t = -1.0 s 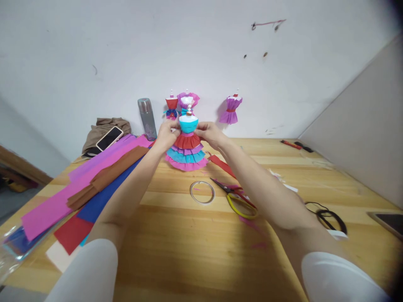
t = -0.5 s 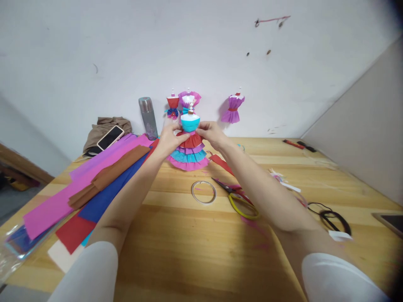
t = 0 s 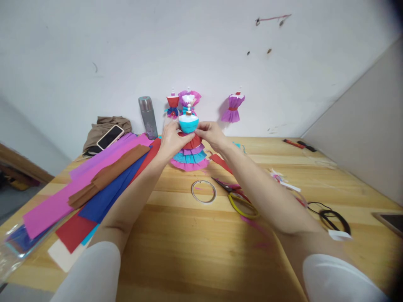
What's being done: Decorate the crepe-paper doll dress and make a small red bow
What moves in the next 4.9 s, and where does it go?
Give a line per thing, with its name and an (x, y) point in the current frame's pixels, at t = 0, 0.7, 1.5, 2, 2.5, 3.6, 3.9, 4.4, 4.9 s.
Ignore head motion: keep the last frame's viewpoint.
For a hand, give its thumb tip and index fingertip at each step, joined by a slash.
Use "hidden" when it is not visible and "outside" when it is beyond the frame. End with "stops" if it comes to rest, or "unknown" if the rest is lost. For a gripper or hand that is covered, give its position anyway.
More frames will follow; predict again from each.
doll mannequin in tiered crepe-paper dress with turquoise top: (189, 140) (181, 162) (189, 184) (189, 184) (189, 183) (188, 182) (186, 176) (183, 169) (182, 171)
left hand: (197, 133)/(191, 128) (179, 170)/(176, 145) (189, 193)/(192, 192) (186, 192)/(189, 193) (187, 195)/(194, 202) (185, 194)/(192, 200) (183, 187)/(187, 189) (180, 178)/(182, 179) (180, 181)/(186, 184)
right hand: (189, 132)/(194, 134) (191, 164)/(188, 158) (199, 189)/(200, 196) (196, 192)/(199, 195) (197, 188)/(200, 193) (195, 190)/(197, 198) (193, 184)/(193, 190) (195, 181)/(186, 180) (194, 184)/(185, 183)

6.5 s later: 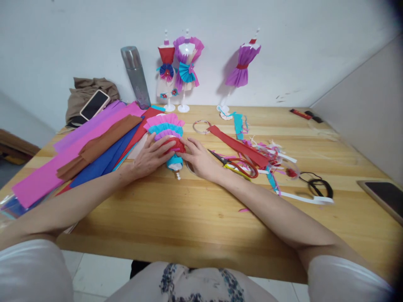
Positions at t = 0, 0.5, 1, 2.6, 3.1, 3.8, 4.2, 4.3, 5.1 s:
thin roll of white tape: hidden hidden hidden (200, 162) (210, 154) (211, 147) (209, 141) (203, 138) (222, 132)
left hand: (161, 157)/(176, 154) (159, 158)/(171, 152) (163, 160)/(180, 149) (171, 142)/(178, 141) (204, 139)/(211, 142) (211, 142)/(207, 150) (209, 134)/(213, 137) (206, 130)/(211, 131) (199, 124)/(205, 115)
right hand: (185, 159)/(174, 154) (188, 159)/(171, 153) (186, 159)/(176, 153) (207, 172)/(207, 173) (220, 154)/(222, 154) (231, 121)/(227, 130) (222, 145)/(219, 145) (217, 152)/(213, 151) (213, 142)/(220, 152)

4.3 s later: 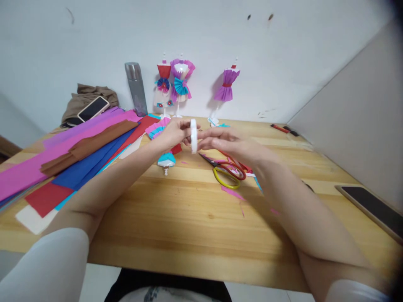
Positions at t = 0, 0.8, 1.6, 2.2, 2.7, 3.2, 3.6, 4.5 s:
thin roll of white tape: (193, 136) (210, 131) (202, 137) (203, 128) (203, 132) (200, 132) (201, 132) (204, 132)
scissors with red and yellow handles: (224, 169) (224, 169) (224, 169) (224, 169) (221, 169) (223, 160) (225, 149) (218, 146)
left hand: (196, 132)/(201, 133) (189, 125)/(195, 118) (191, 130)/(189, 134) (194, 127)/(193, 129) (197, 130)/(194, 131) (196, 129)/(193, 130) (198, 129)/(197, 130) (198, 131)/(196, 134)
right hand: (203, 143)/(201, 146) (201, 141)/(208, 150) (202, 146)/(210, 152) (225, 126)/(226, 128) (224, 173)/(221, 168) unknown

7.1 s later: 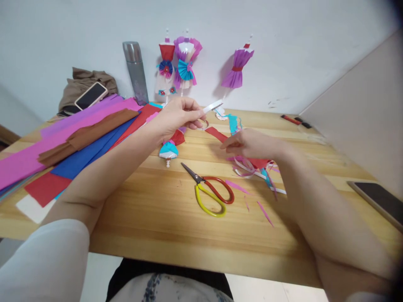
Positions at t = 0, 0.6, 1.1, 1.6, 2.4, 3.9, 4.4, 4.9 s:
thin roll of white tape: (212, 107) (210, 131) (212, 157) stops
small piece of white tape: hidden hidden (203, 137) (213, 137) (188, 122) (172, 139) stops
left hand: (206, 113)/(203, 117) (204, 137)/(199, 136) (207, 145)/(200, 143) (212, 142)/(205, 142) (180, 120)/(182, 122) (166, 134)/(159, 141) (170, 131)/(159, 139) (170, 139)/(164, 142)

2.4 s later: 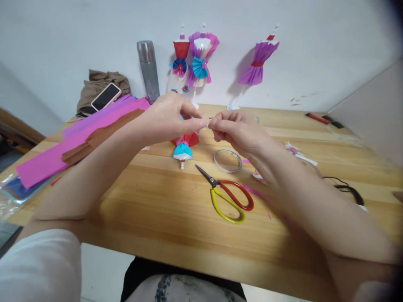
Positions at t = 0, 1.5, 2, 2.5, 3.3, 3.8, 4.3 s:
small piece of white tape: (207, 123) (186, 140) (187, 140) (187, 141) (189, 136) (191, 139) (188, 142)
left hand: (199, 122)/(201, 124) (180, 134)/(173, 142) (184, 132)/(174, 140) (184, 140)/(179, 142) (181, 135)/(179, 141) (181, 139)/(178, 143) (184, 142)/(175, 143)
right hand: (201, 124)/(214, 132) (183, 142)/(194, 146) (186, 141)/(194, 147) (186, 141)/(194, 146) (184, 137)/(194, 144) (187, 140)/(202, 147) (196, 140)/(198, 144)

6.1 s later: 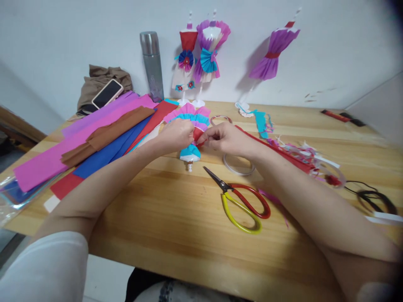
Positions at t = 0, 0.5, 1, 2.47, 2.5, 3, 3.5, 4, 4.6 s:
left hand: (188, 136)/(187, 143) (187, 136)/(186, 143) (188, 135)/(186, 142) (187, 137)/(182, 143) (187, 138)/(182, 143) (188, 139)/(180, 140) (182, 133)/(183, 136) (183, 135)/(182, 140) (182, 142)/(179, 146)
right hand: (201, 145)/(197, 148) (203, 145)/(194, 147) (202, 146)/(194, 147) (199, 151)/(188, 152) stops

